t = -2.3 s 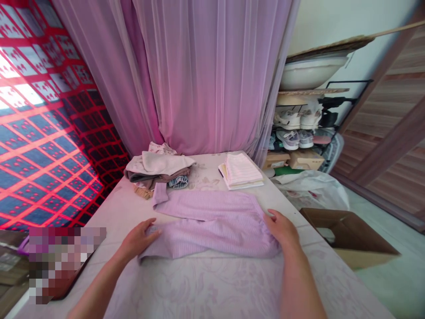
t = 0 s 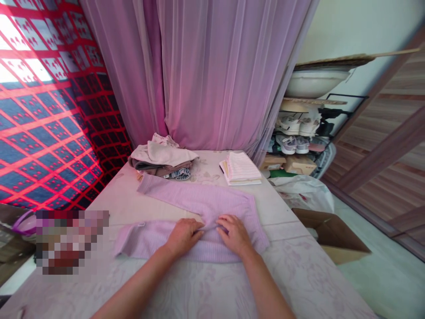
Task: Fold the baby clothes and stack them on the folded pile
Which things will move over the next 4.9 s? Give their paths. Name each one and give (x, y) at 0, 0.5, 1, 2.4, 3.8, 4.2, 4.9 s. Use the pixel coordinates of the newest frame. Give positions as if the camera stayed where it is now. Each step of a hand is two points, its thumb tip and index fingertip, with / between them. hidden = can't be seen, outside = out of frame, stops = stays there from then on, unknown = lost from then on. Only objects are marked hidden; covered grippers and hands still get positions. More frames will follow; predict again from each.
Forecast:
lilac ribbed baby pants: (207, 217) (212, 218) (211, 221) (214, 224) stops
left hand: (203, 232)/(204, 230) (208, 240)/(211, 229) (221, 248)/(218, 249) (141, 188)/(139, 190) (142, 198)/(134, 195) (138, 196)/(136, 200) (155, 204)/(157, 198)
right hand: (220, 226)/(215, 224) (245, 223)/(242, 219) (260, 224)/(262, 228) (253, 194)/(256, 195) (238, 244)/(234, 235) (227, 247)/(221, 247) (255, 213)/(255, 212)

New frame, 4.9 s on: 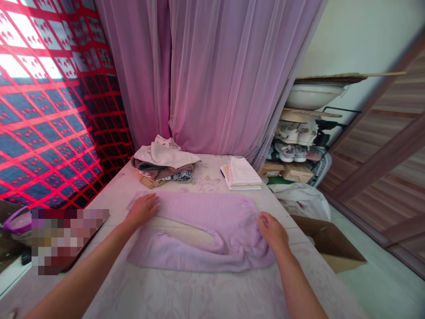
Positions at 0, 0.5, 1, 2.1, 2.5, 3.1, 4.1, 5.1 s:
left hand: (156, 205)/(158, 199) (187, 213)/(187, 202) (205, 223)/(201, 208) unknown
right hand: (256, 218)/(255, 216) (255, 205)/(253, 208) (252, 210)/(251, 208) (254, 202)/(257, 198) (229, 209)/(229, 200) (242, 197)/(241, 194) (226, 213)/(227, 203) (227, 220)/(229, 209)

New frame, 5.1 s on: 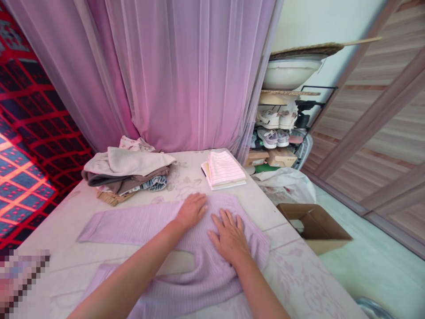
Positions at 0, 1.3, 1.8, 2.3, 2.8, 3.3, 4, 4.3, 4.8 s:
lilac ribbed baby pants: (198, 246) (198, 237) (196, 241) stops
left hand: (204, 206)/(205, 198) (92, 225)/(89, 226) (86, 220)/(83, 216) (176, 225)/(181, 214) (178, 214)/(178, 202) (144, 214)/(145, 205) (96, 218)/(94, 214) (140, 221)/(143, 209) (142, 229)/(140, 214)

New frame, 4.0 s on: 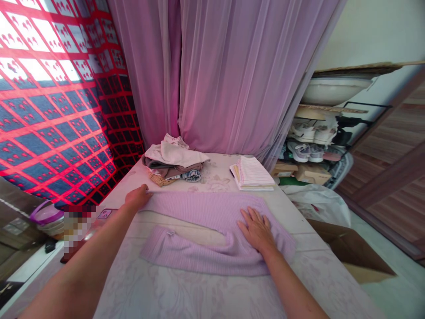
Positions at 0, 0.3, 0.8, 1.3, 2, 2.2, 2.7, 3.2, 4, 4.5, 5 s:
left hand: (151, 192)/(148, 189) (181, 201)/(182, 193) (182, 208)/(180, 196) (180, 209)/(179, 197) (227, 252)/(231, 239) (227, 251)/(231, 240) (230, 252)/(232, 240) (231, 253)/(233, 241) (230, 253)/(232, 240) (229, 250)/(232, 240) (227, 248)/(232, 239)

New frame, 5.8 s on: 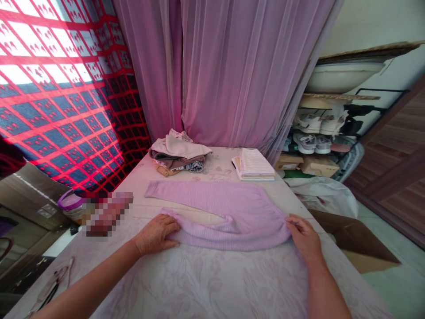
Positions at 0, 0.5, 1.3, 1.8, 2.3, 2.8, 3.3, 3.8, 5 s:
lilac ribbed baby pants: (226, 215) (226, 214) (214, 196) (213, 197) (214, 197) (209, 196) (211, 193) (218, 209) (213, 208)
left hand: (179, 245)/(178, 235) (169, 226)/(174, 228) (168, 182)/(165, 180) (161, 187)/(154, 190) (166, 183)/(162, 185) (154, 188)/(149, 184) (157, 185)/(151, 189) (159, 198)/(153, 195) (160, 193)/(160, 194)
right hand: (288, 223)/(285, 220) (294, 225)/(285, 222) (260, 185)/(265, 188) (257, 189)/(263, 194) (259, 189)/(263, 192) (256, 190)/(262, 190) (261, 184)/(265, 180) (274, 200)/(274, 196) (266, 189)/(263, 190)

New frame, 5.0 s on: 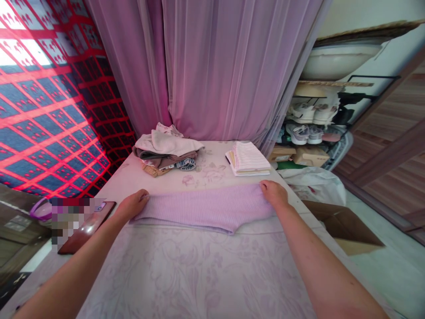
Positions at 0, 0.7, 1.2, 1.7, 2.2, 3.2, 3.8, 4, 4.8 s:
left hand: (148, 197)/(148, 198) (217, 235)/(224, 227) (228, 229)/(231, 228) (229, 229)/(230, 226) (224, 231)/(226, 229) (235, 232)/(235, 232) (235, 236)/(237, 230) (231, 234)/(235, 230) (232, 237)/(234, 229)
right hand: (262, 185)/(259, 185) (246, 228)/(235, 226) (238, 225)/(234, 227) (237, 227)/(233, 225) (236, 231)/(232, 234) (277, 199)/(279, 205) (246, 213)/(245, 200) (243, 213)/(242, 202) (239, 222)/(240, 208)

